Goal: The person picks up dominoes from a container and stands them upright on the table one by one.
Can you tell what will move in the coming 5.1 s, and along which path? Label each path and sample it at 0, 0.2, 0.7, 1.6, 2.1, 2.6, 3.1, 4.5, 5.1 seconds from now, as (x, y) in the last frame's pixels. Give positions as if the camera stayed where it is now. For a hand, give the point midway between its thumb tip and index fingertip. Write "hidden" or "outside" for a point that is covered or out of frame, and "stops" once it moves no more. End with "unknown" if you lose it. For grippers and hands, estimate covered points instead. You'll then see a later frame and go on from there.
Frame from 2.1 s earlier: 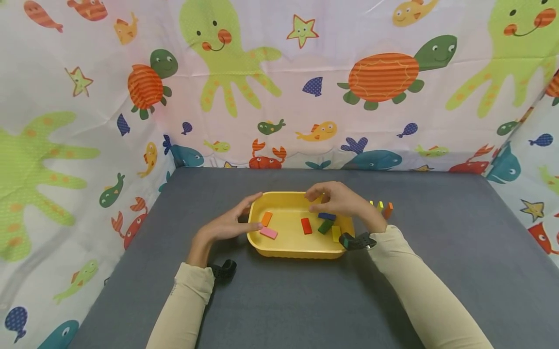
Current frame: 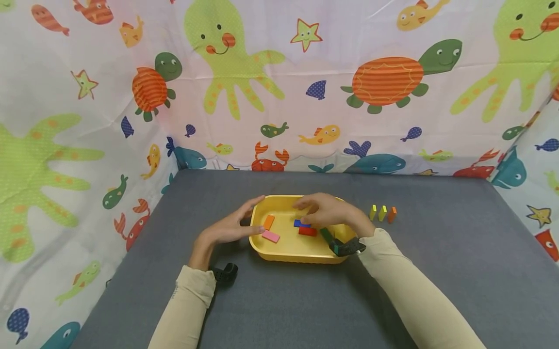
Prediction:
green domino: (327, 236) (327, 236) (309, 235) (295, 229) (295, 232) (301, 222) stops
blue domino: (302, 224) (302, 223) (296, 222) (283, 219) stops
red domino: (307, 231) (307, 231) (295, 229) (281, 227) stops
right hand: (300, 215) (308, 221) (297, 221) (298, 220) (294, 228) (304, 223) (304, 218) (301, 217) (298, 221)

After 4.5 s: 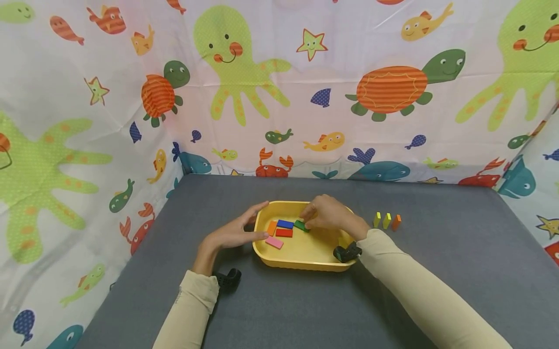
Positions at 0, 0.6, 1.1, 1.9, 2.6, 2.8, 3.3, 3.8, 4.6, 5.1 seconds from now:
green domino: (301, 226) (300, 226) (299, 229) (297, 235) (325, 204) (351, 196) (405, 199) (408, 222) stops
right hand: (305, 223) (302, 226) (299, 229) (298, 235) (327, 207) (352, 199) (403, 202) (406, 222) (411, 210) (360, 198)

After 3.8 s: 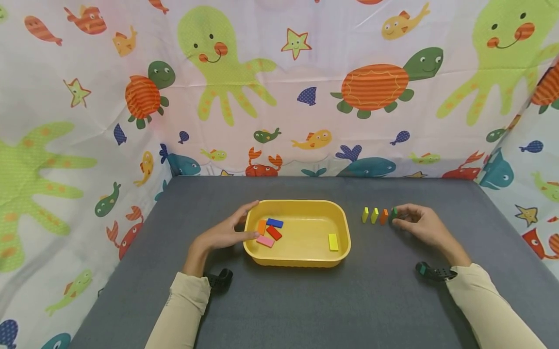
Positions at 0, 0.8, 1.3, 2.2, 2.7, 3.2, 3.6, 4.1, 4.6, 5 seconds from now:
yellow domino: (333, 241) (333, 241) (333, 241) (333, 241) (327, 245) (322, 241) (321, 243) (299, 235) (292, 229) (290, 228)
right hand: (392, 217) (397, 204) (347, 194) (305, 230) (302, 230) (305, 219) (300, 230) (282, 224) (290, 222) (291, 225)

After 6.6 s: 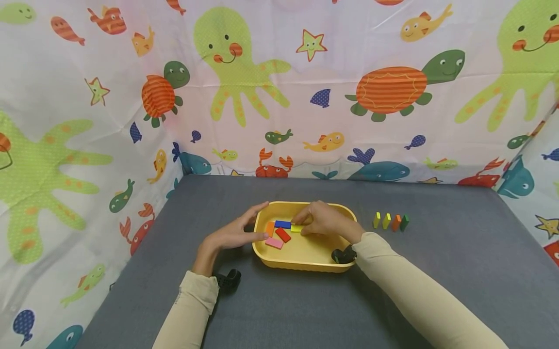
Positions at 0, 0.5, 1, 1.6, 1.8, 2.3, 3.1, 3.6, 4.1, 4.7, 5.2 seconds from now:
yellow domino: (298, 229) (298, 234) (298, 234) (329, 201) (357, 194) (416, 197) (415, 223) stops
right hand: (298, 228) (298, 233) (298, 233) (329, 203) (356, 196) (414, 199) (414, 223) (412, 225) (412, 212) (352, 191) (309, 206)

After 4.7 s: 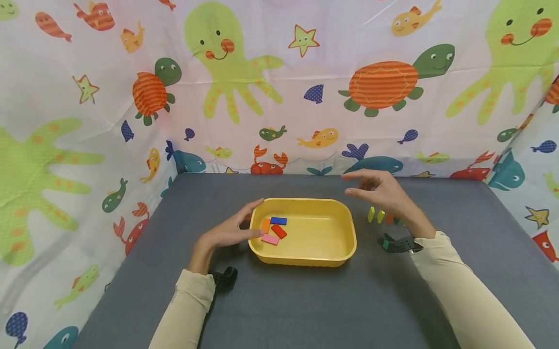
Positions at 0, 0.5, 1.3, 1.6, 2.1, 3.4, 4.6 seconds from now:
blue domino: (279, 220) (279, 220) (279, 220) (279, 221) (283, 222) (284, 225) (288, 229)
right hand: (346, 186) (304, 202) (286, 218) (283, 221) (288, 221) (286, 225) (289, 228)

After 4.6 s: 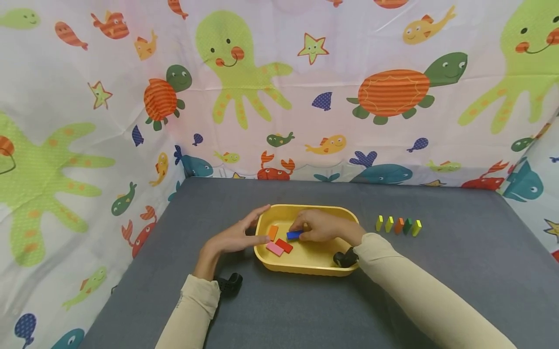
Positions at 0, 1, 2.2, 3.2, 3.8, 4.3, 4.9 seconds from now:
blue domino: (294, 236) (367, 201) (428, 229) stops
right hand: (296, 235) (368, 203) (425, 229) (424, 225) (395, 199) (342, 199) (301, 216)

